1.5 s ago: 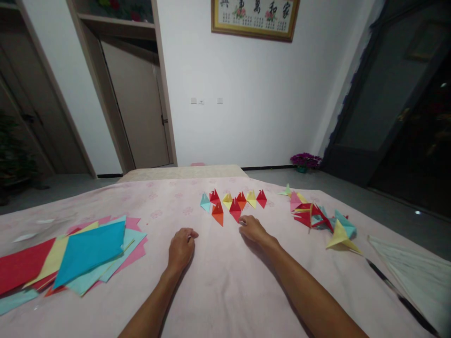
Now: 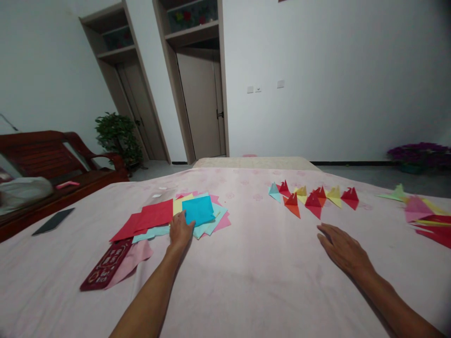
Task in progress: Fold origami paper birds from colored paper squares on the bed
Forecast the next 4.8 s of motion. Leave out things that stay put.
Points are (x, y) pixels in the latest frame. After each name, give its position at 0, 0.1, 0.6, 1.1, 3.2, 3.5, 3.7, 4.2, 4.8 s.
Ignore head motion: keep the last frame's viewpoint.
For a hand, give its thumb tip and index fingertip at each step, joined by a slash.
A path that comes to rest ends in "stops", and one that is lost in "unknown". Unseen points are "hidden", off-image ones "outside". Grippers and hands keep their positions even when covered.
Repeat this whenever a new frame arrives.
bright blue paper square: (199, 209) (198, 210) (206, 210) (158, 209) (172, 217) stops
yellow paper square: hidden hidden hidden hidden (197, 219) (195, 213) (194, 208) hidden hidden
light blue paper square: hidden hidden hidden hidden hidden hidden (204, 215) (200, 224) (201, 223)
left hand: (192, 220)/(185, 210) (192, 220)/(186, 210) (195, 215)/(195, 208) (160, 220)/(151, 215) (182, 222)/(182, 222) unknown

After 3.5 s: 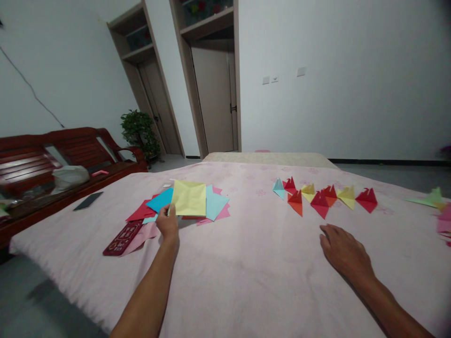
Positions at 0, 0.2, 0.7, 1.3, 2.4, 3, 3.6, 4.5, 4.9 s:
light blue paper square: hidden (204, 204) (202, 213) (203, 213) (199, 214) (193, 209) (180, 201) (184, 205) (187, 209)

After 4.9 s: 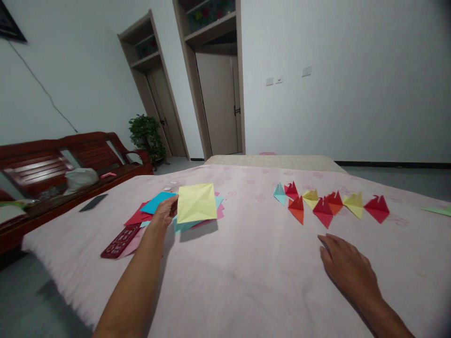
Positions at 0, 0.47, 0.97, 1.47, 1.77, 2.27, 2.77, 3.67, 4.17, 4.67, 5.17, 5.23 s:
yellow paper square: (197, 203) (198, 215) (199, 212) (199, 212) (200, 212) (200, 212) (245, 217) (269, 240) (262, 237) (262, 235) stops
second yellow paper square: hidden hidden hidden hidden hidden hidden (199, 214) (199, 214) (199, 214) (191, 210) (190, 204) (190, 204)
left hand: (182, 196)/(181, 200) (187, 214)/(188, 212) (201, 229)/(199, 221) (200, 222)/(196, 219) (201, 222)/(196, 219) (198, 220)/(197, 221) (226, 214)/(228, 214) (265, 255)/(265, 233) (254, 241)/(257, 231) (212, 219)/(216, 209) (214, 216)/(213, 213) (216, 218)/(214, 217)
right hand: (326, 250)/(321, 238) (324, 249)/(320, 238) (324, 249)/(319, 238) (324, 248)/(319, 238) (324, 249)/(319, 238) (325, 249)/(319, 238) (321, 246)/(314, 237) (276, 278)/(267, 248) (288, 262)/(270, 249) (294, 257)/(275, 248) (292, 256)/(274, 244) (291, 255)/(275, 243)

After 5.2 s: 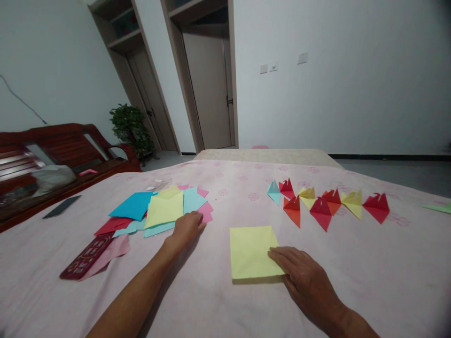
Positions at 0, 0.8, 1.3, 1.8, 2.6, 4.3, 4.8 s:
yellow paper square: (254, 252) (213, 246) (196, 248) stops
pink paper square: (206, 212) (191, 190) (232, 232) (251, 247) (222, 224) (246, 231) (284, 238)
small stack of pink paper squares: hidden (160, 184) (245, 203) (284, 223) (288, 246) (259, 276) (234, 241)
left hand: (203, 223)/(201, 221) (177, 189)/(177, 184) (218, 226)/(223, 218) (233, 228)/(239, 230) (212, 224)/(213, 222) (228, 233)/(234, 231) (274, 283)/(286, 268)
right hand: (289, 269)/(269, 255) (246, 272)/(231, 250) (254, 226)/(246, 224) (288, 231)/(279, 234) (310, 238)/(299, 241) (289, 236)/(278, 222) (311, 245)/(299, 236)

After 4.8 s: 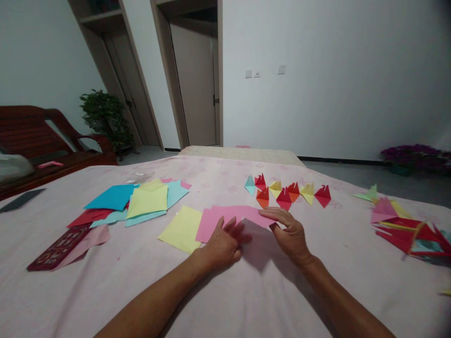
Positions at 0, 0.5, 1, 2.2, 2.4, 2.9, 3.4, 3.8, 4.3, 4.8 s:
pink paper square: (252, 217) (249, 248) (252, 239) (253, 232) stops
small stack of pink paper squares: (213, 223) (198, 200) stops
left hand: (242, 252)/(253, 240) (217, 230)/(222, 223) (236, 244)/(247, 239) (239, 232)/(231, 234) (240, 231)/(231, 234) (241, 231)/(232, 233) (241, 229)/(233, 232) (241, 225)/(240, 223) (261, 266)/(266, 240) (249, 266)/(257, 242)
right hand: (270, 219)/(262, 214) (271, 250)/(252, 238) (271, 249)/(261, 244) (272, 238)/(278, 245) (272, 237)/(279, 244) (272, 235)/(280, 244) (273, 236)/(280, 243) (274, 236)/(279, 243) (271, 236)/(273, 232) (276, 239)/(276, 226)

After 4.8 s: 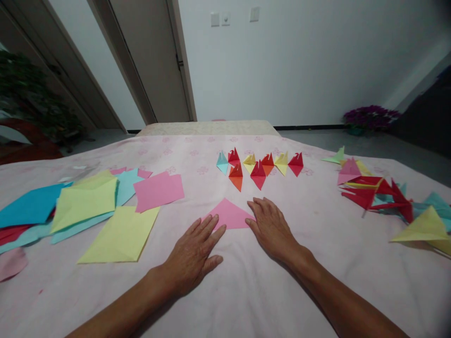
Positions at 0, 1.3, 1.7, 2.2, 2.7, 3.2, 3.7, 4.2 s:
pink paper square: (227, 215) (234, 228) (230, 225) (226, 229) (219, 218) stops
left hand: (219, 257)/(228, 228) (218, 217)/(220, 218) (207, 222)/(208, 222) (211, 239)/(221, 233) (204, 233)/(205, 236) (203, 234)/(196, 233) (198, 226)/(194, 231) (195, 226)/(194, 230)
right hand: (250, 219)/(249, 204) (255, 232)/(240, 233) (255, 228)/(243, 222) (243, 234)/(237, 235) (237, 219)/(240, 226) (235, 211)/(240, 218) (235, 210)/(239, 215) (233, 209)/(237, 214)

